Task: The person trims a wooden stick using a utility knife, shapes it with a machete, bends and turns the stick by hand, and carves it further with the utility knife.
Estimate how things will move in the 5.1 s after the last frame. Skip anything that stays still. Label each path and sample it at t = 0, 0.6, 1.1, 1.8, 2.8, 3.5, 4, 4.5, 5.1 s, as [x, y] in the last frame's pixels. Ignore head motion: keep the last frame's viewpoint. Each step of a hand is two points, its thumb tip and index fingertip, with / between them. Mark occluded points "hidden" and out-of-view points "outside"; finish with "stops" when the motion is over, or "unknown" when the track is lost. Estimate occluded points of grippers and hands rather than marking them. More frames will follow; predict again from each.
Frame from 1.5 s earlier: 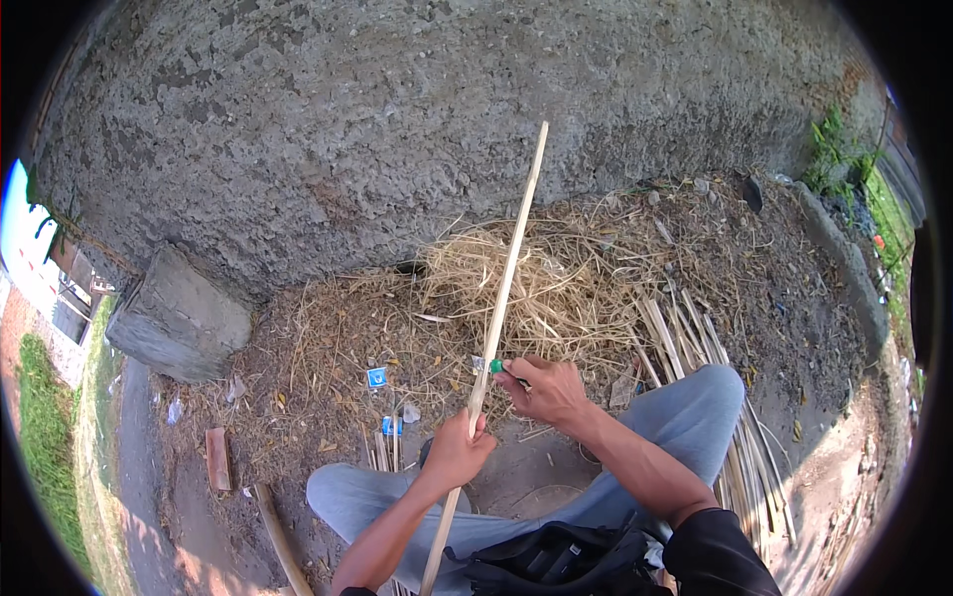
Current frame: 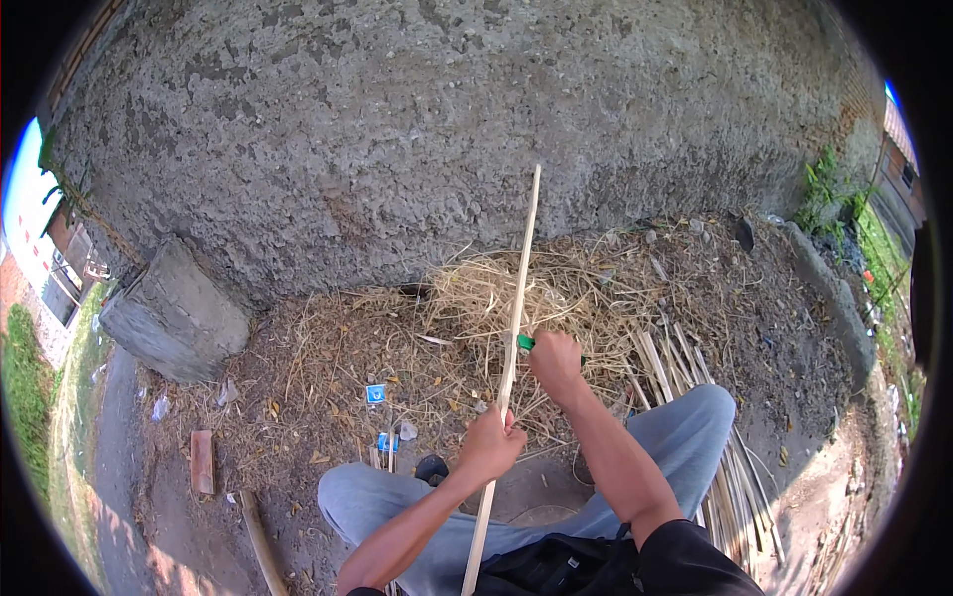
long pale wooden stick: [508, 372] [523, 379] [555, 392] [557, 385] [559, 395] [563, 395] [569, 390] [573, 386] [566, 392]
green utility knife: [536, 346] [562, 313] [614, 299] [622, 297] [620, 304] [643, 289] [638, 286] [620, 290] [637, 274]
thin wood sliver: hidden hidden hidden [544, 253] hidden [624, 222] [662, 230] [622, 187] [668, 215]
left hand: [513, 430]/[501, 425] [522, 466]/[508, 457] [518, 515]/[508, 503] [508, 509]/[498, 499] [512, 519]/[502, 511] [503, 513]/[493, 506] [506, 515]/[495, 509] [508, 514]/[495, 509] [500, 522]/[486, 513]
right hand: [537, 347]/[539, 348] [570, 315]/[571, 318] [617, 297]/[616, 300] [631, 307]/[629, 299] [625, 304]/[626, 299] [623, 294]/[634, 298] [623, 290]/[633, 303] [625, 296]/[625, 283] [626, 277]/[627, 290]

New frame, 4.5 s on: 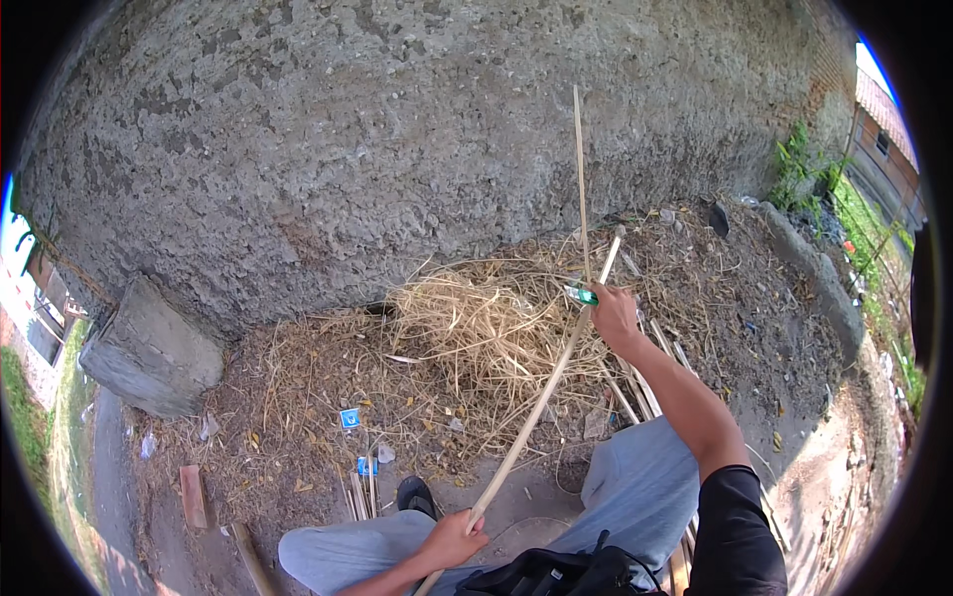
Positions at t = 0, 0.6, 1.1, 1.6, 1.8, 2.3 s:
long pale wooden stick: [542, 402] [535, 409] [539, 402] [539, 401] [447, 421] [444, 364]
green utility knife: [587, 297] [605, 277] [624, 295] [675, 243] [682, 261] [585, 328]
thin wood sliver: [581, 186] [633, 211] [671, 206] [707, 201] [719, 196] hidden
left hand: [486, 536]/[472, 533] [478, 545]/[463, 538] [469, 554]/[455, 543] [436, 563]/[424, 565] [396, 574]/[389, 579] [411, 498]/[420, 523]
right hand: [592, 302]/[592, 289] [593, 281]/[594, 295] [617, 266]/[609, 271] [660, 242]/[657, 258] [670, 258]/[671, 274] [578, 351]/[599, 342]

